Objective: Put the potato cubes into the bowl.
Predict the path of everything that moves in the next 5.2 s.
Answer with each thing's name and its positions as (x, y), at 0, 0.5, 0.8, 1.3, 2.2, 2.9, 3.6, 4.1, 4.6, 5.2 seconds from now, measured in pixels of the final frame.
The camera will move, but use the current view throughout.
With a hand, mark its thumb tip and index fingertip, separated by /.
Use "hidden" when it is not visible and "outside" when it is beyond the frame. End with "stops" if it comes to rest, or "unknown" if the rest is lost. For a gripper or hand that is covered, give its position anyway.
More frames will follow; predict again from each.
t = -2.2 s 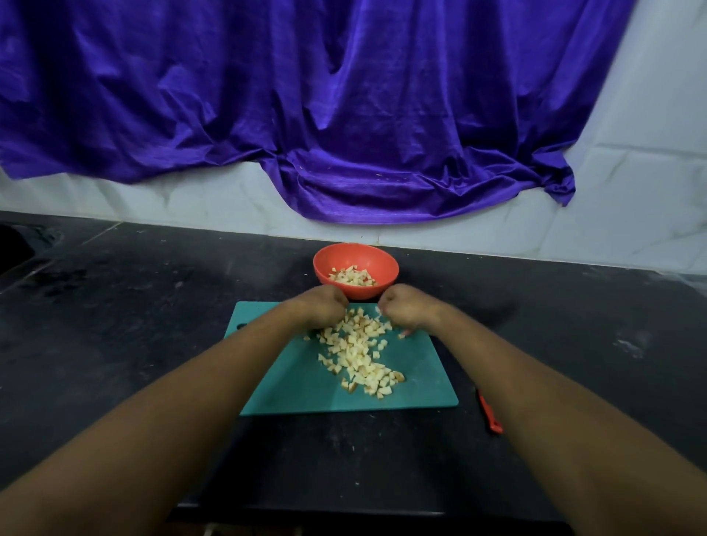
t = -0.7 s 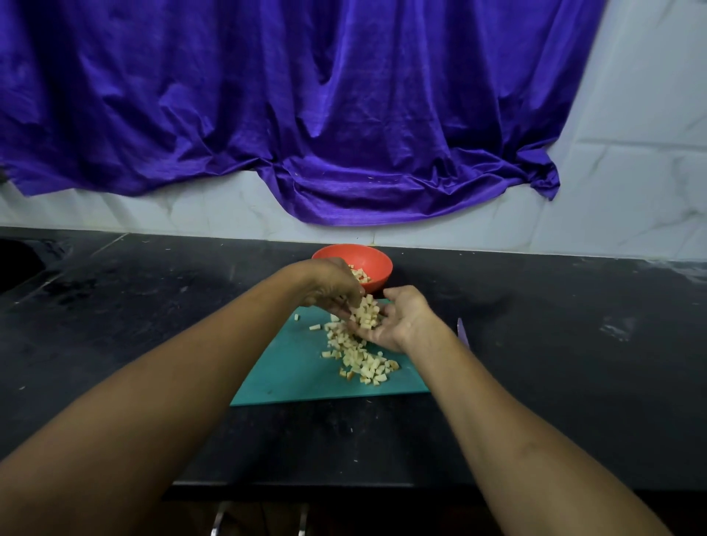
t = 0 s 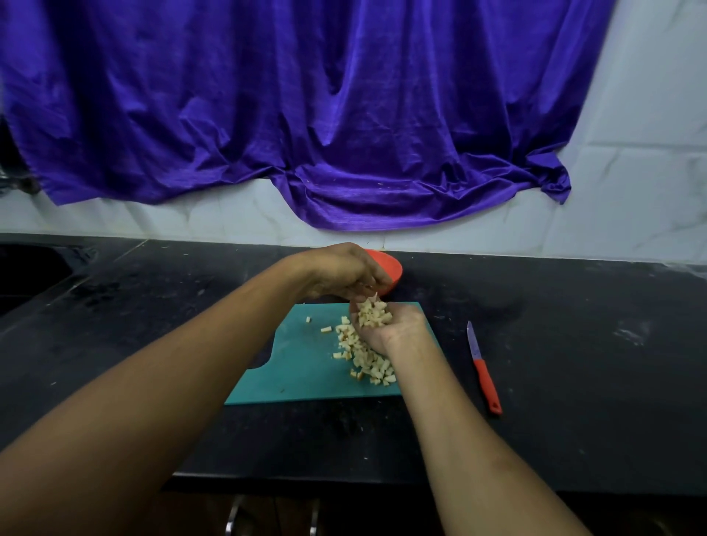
handful of potato cubes: (373, 313) (379, 316) (382, 298) (376, 259) (357, 278) stops
handful of potato cubes: hidden hidden hidden hidden (371, 359) (371, 359) (371, 359) (371, 359) (365, 356) (355, 342)
left hand: (366, 285)/(386, 287) (339, 302)/(351, 298) (332, 309)/(340, 305) (333, 308)/(336, 306) (333, 309)/(336, 307) (314, 312)/(326, 300) (329, 321)/(342, 310) (328, 330)/(343, 329) (361, 388)/(342, 326) (359, 380)/(329, 322)
right hand: (382, 311)/(364, 288) (387, 315)/(363, 302) (390, 294)/(371, 285) (379, 241)/(364, 242) (381, 280)/(377, 279) (370, 319)/(353, 321) (379, 313)/(369, 320) (365, 325)/(351, 329) (384, 382)/(384, 344) (383, 384)/(387, 353)

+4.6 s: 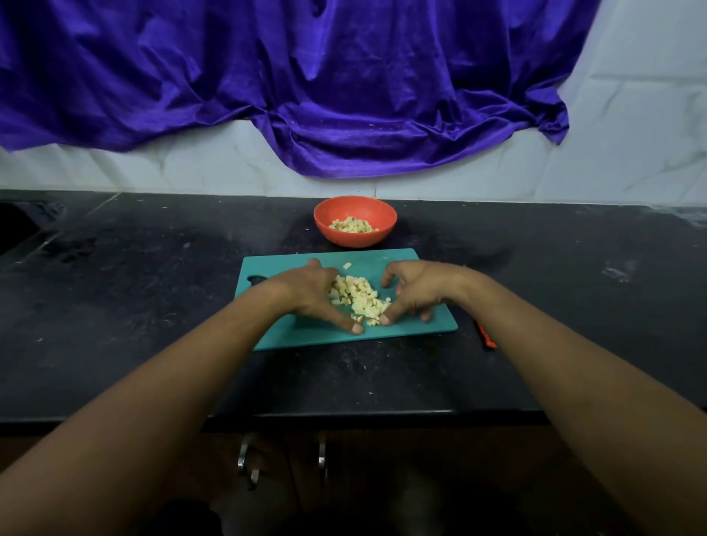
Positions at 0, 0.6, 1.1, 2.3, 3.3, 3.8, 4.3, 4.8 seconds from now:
handful of potato cubes: (363, 301) (354, 287) (356, 286) (371, 267) (372, 262) (378, 256) (390, 181) (352, 224)
left hand: (362, 330)/(338, 273) (360, 323)/(326, 270) (346, 318)/(317, 272) (360, 249)/(384, 249) (373, 240)/(396, 230) (354, 219)/(363, 213) (318, 254)/(326, 247) (317, 252)/(325, 246)
right hand: (385, 324)/(382, 289) (383, 325)/(385, 297) (378, 310)/(385, 264) (386, 257)/(360, 250) (384, 249)/(362, 241) (389, 243)/(365, 240) (400, 166)/(380, 164) (350, 186)/(342, 191)

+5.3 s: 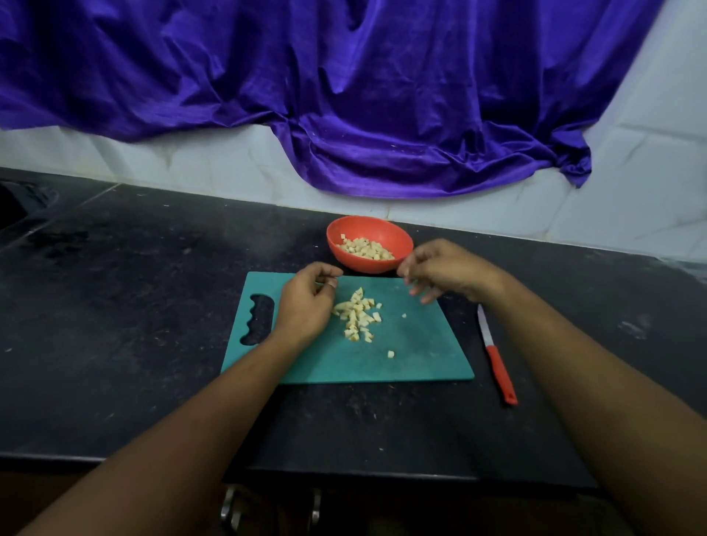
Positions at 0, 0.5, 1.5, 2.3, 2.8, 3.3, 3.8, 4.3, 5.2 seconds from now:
handful of potato cubes: (358, 315) (358, 315) (358, 315) (358, 315) (356, 322) (355, 322) (355, 323) (363, 315) (380, 305)
left hand: (329, 279)/(340, 273) (328, 280)/(339, 274) (326, 280)/(336, 275) (327, 286)/(341, 278) (340, 308)/(349, 306) (332, 300)/(348, 300) (347, 345)/(343, 304) (350, 320)/(357, 314) (380, 283)/(404, 282)
right hand: (413, 274)/(405, 277) (391, 277)/(387, 286) (406, 299)/(405, 310) (378, 325)/(365, 323) (385, 309)/(371, 312) (373, 305)/(346, 311) (363, 346)/(364, 306) (362, 317)/(351, 308) (391, 294)/(368, 287)

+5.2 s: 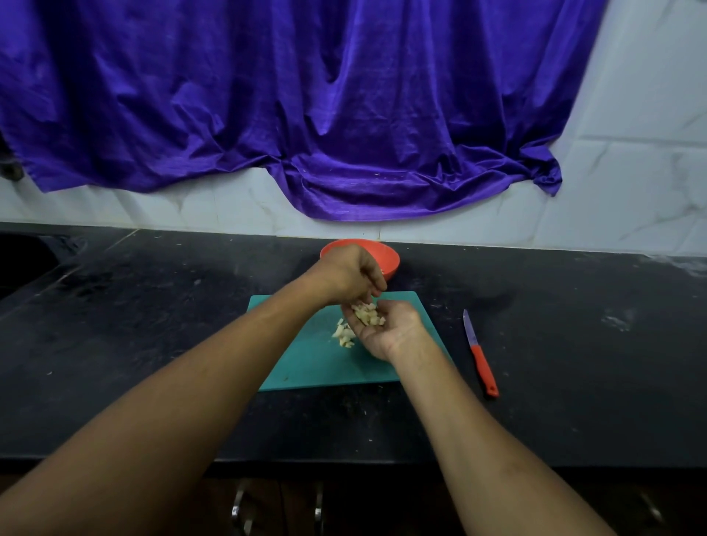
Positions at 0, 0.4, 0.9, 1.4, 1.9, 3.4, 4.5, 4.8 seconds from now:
handful of potato cubes: (368, 314) (390, 303) (373, 244) (356, 266) stops
left hand: (363, 293)/(383, 290) (338, 293)/(341, 289) (323, 302)/(330, 297) (319, 303)/(329, 296) (316, 302)/(327, 296) (323, 314)/(333, 308) (318, 313)/(325, 305) (320, 313)/(327, 306)
right hand: (376, 303)/(354, 298) (396, 295)/(379, 288) (377, 210)/(362, 230) (373, 215)/(364, 220) (379, 243)/(370, 249) (342, 356)/(343, 310) (342, 336)/(338, 327) (344, 336)/(336, 331)

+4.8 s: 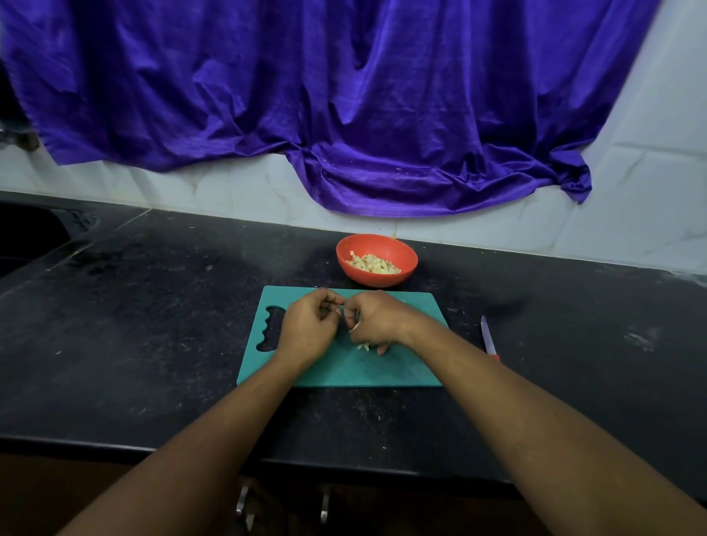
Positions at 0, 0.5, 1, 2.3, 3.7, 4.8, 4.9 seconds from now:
small handful of potato cubes: (357, 326) (395, 271) (372, 264) stops
right hand: (358, 335)/(351, 330) (390, 274)/(392, 266) (399, 218)/(390, 222) (368, 334)/(357, 342) (376, 344)/(371, 334) (374, 341)/(369, 340) (375, 343)/(370, 341)

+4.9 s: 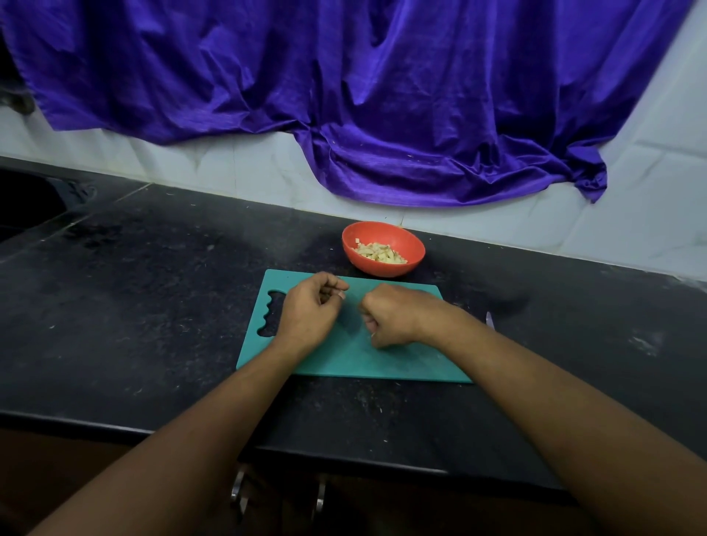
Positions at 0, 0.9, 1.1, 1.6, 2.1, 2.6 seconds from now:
few potato bits: (370, 330) (398, 213) (373, 246) stops
left hand: (337, 291)/(344, 285) (338, 290)/(345, 286) (339, 289)/(346, 286) (340, 290)/(347, 287) (342, 293)/(347, 289) (345, 326)/(312, 304)
right hand: (379, 334)/(374, 332) (409, 223)/(400, 218) (410, 231)/(391, 226) (386, 272)/(403, 265) (400, 274)/(415, 249) (417, 337)/(426, 322)

